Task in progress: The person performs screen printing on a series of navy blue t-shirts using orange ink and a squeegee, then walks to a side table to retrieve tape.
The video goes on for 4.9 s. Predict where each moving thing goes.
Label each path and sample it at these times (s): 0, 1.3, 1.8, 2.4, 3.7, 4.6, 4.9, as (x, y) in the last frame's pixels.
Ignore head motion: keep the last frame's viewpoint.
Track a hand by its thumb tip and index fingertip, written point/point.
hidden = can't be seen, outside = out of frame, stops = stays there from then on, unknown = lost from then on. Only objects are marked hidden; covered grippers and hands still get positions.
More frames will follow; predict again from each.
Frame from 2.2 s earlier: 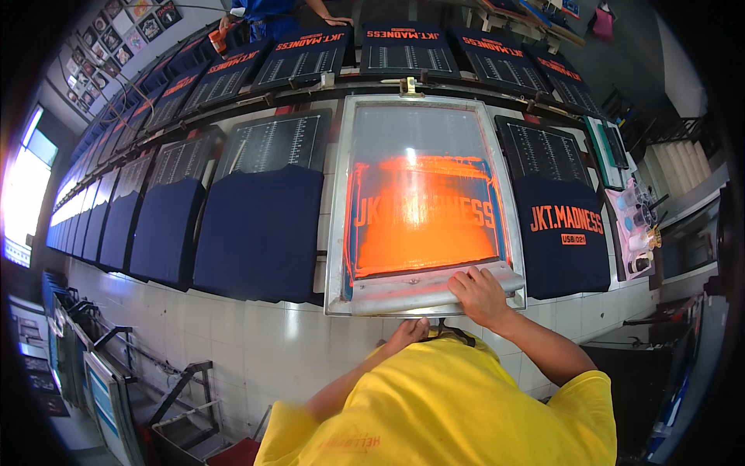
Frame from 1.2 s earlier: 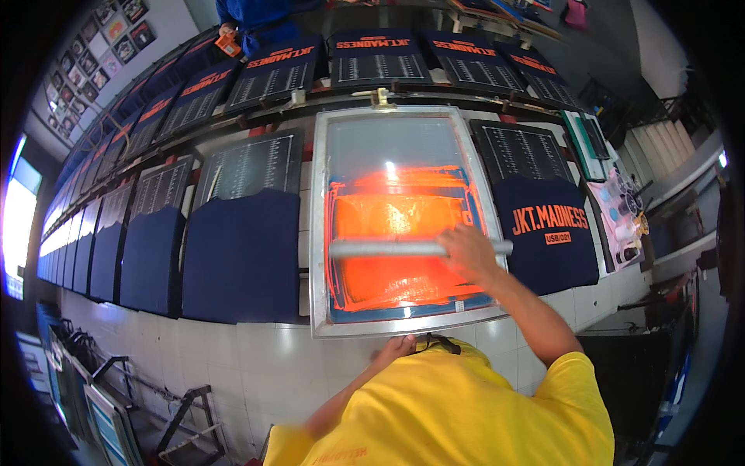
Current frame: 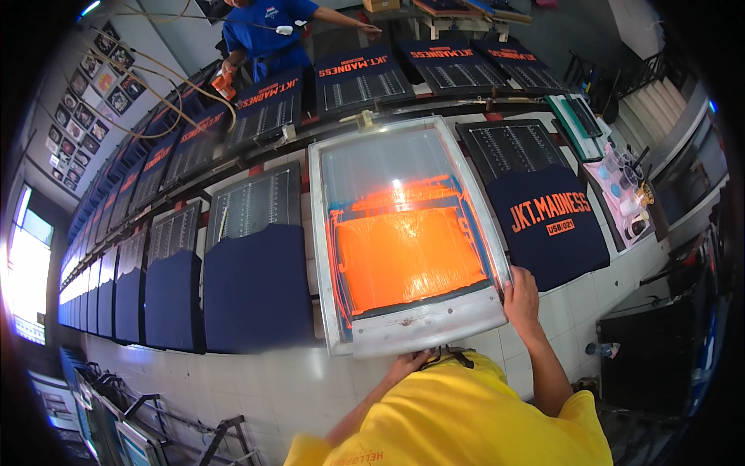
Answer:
small thin pale stick: (221, 224) (221, 224) (221, 224) (221, 224) (212, 170) hidden hidden
left hand: (428, 350)/(429, 347) (320, 327)/(325, 331) (328, 325)/(326, 336) (257, 273)/(258, 279) (218, 168)/(220, 170) (291, 303)/(298, 301) (322, 328)/(319, 318)
right hand: (505, 284)/(509, 273) (513, 270)/(508, 280) (512, 274)/(510, 282) (515, 275)/(512, 277) (526, 350)/(533, 341) (513, 281)/(517, 272) (511, 268)/(512, 257)

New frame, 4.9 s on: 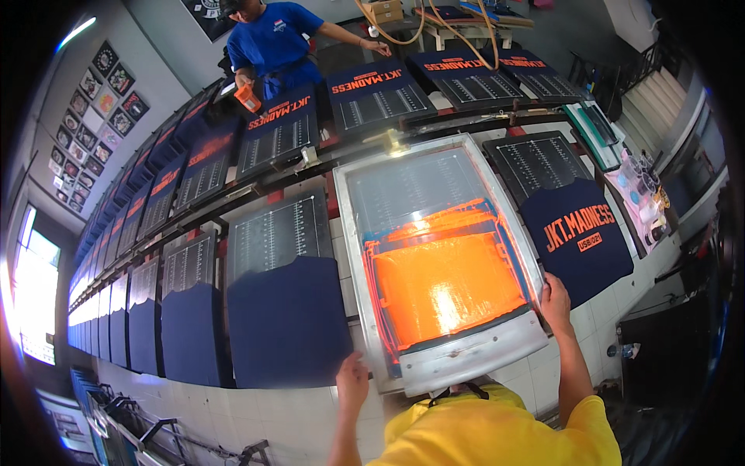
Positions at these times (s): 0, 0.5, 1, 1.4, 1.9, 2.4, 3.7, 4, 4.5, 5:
metal-handled squeegee: (474, 353) (474, 353) (474, 353) (473, 355) (471, 336) (475, 338) (466, 340) (458, 314) (438, 251) (471, 324)
left hand: (362, 364)/(358, 353) (360, 356)/(361, 354) (359, 352)/(355, 349) (413, 387)/(406, 369) (401, 364)/(407, 352) (404, 364)/(411, 348) (397, 367)/(405, 352) (388, 337)/(395, 323) (372, 269)/(379, 257) (401, 352)/(409, 338)
right hand: (545, 287)/(546, 275) (534, 278)/(533, 277) (535, 275)/(533, 275) (530, 344)/(526, 316) (527, 323)/(528, 313) (534, 316)/(531, 311) (530, 319)/(525, 313) (522, 297)/(518, 292) (496, 240)/(496, 233) (533, 306)/(530, 299)

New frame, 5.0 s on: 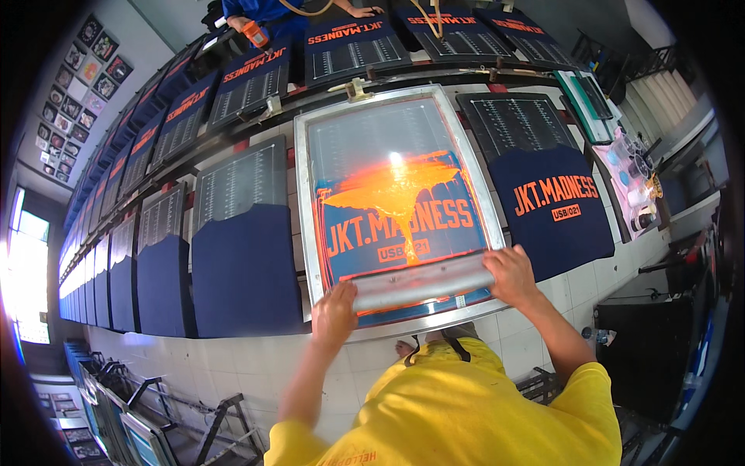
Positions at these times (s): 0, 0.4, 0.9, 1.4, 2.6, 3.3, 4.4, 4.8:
metal-handled squeegee: (419, 283) (420, 272) (400, 198) (415, 294) (387, 186) (407, 250) (416, 317) (416, 317)
left hand: (345, 305)/(353, 291) (347, 295)/(354, 279) (335, 218)/(339, 208) (341, 316)/(347, 300) (315, 208)/(323, 201) (320, 276)/(328, 260) (318, 312)/(311, 301) (314, 306)/(314, 303)
right hand: (493, 272)/(489, 264) (490, 260)/(486, 251) (465, 189)/(465, 180) (487, 279)/(483, 271) (458, 172)/(457, 169) (487, 238)/(488, 230) (512, 262)/(512, 253) (508, 257)/(506, 255)

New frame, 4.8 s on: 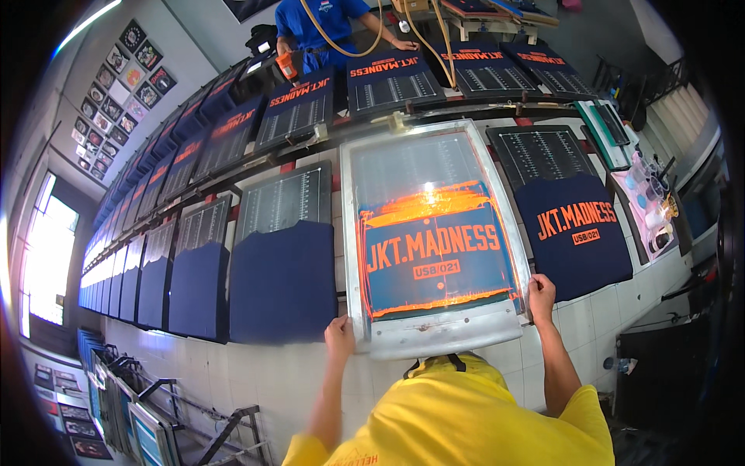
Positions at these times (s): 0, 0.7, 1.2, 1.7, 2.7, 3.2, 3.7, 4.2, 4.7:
aluminium screen printing frame: (431, 231) (429, 233) (427, 234) (425, 235) (320, 254) (297, 256) stops
left hand: (348, 318)/(348, 316) (348, 316)/(349, 319) (345, 316)/(348, 318) (341, 314)/(344, 316) (250, 335)/(256, 335) (235, 322)/(241, 323) stops
right hand: (531, 280)/(529, 278) (529, 274)/(528, 276) (528, 273)/(527, 276) (528, 270)/(524, 281) (424, 303)/(423, 312) (379, 301)/(381, 313) (376, 299)/(379, 307) (372, 299)/(374, 306) (368, 299)/(368, 310)

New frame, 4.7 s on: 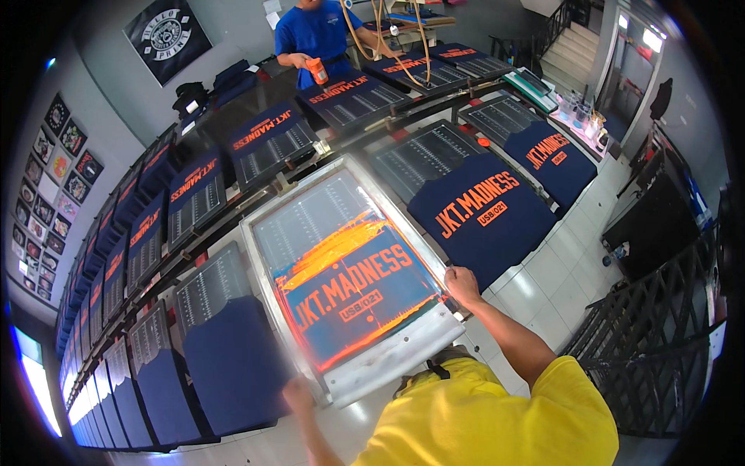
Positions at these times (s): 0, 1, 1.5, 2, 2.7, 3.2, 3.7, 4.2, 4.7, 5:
metal-handled squeegee: (393, 354) (393, 354) (390, 359) (384, 343) (332, 250) (330, 248) (353, 290) (380, 331) (374, 331) (343, 285)
left hand: (300, 374)/(302, 384) (299, 375)/(302, 388) (355, 401)/(368, 405) (398, 366)/(413, 372) (400, 370)/(411, 383) stops
right hand: (449, 268)/(450, 281) (448, 274)/(446, 263) (432, 358)/(406, 344) (410, 335)/(402, 324) (355, 246)/(347, 235) (350, 244)/(345, 235) (376, 285)/(371, 276) (408, 325)/(400, 316) (397, 323)/(392, 319) (363, 277)/(358, 275)

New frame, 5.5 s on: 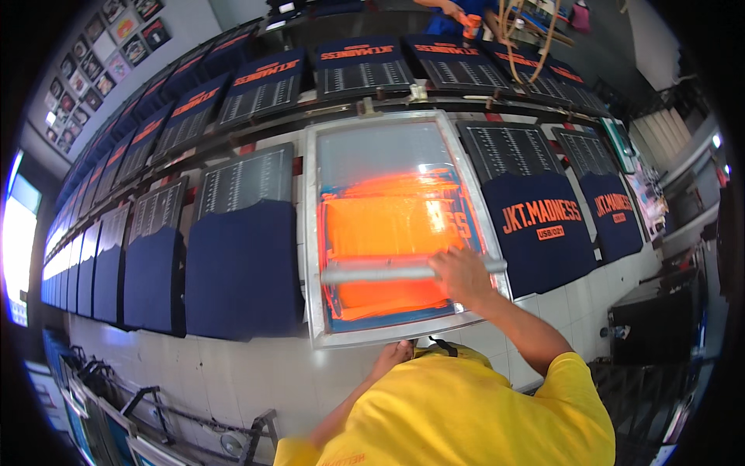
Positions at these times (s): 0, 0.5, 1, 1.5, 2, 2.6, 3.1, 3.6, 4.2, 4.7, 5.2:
metal-handled squeegee: (412, 273) (420, 290) (399, 205) (412, 282) (420, 318) (419, 318) (419, 318) (419, 318) (416, 317) (418, 301) (419, 302)
left hand: (405, 339)/(405, 358) (402, 342)/(402, 361) (403, 343)/(402, 362) (406, 337)/(409, 350) (408, 343)/(415, 352) (349, 343)/(354, 346) (313, 312)/(310, 309) (309, 315)/(306, 315) (357, 355)/(354, 331) (346, 321)/(352, 310) (349, 315)/(355, 301)
right hand: (438, 277)/(436, 266) (443, 292)/(442, 288) (419, 207)/(417, 200) (438, 283)/(437, 275) (436, 339)/(437, 318) (497, 278)/(501, 267) (499, 274)/(497, 271) (496, 274)/(496, 272) (480, 330)/(479, 302) (483, 304)/(482, 290) (487, 297)/(484, 290)

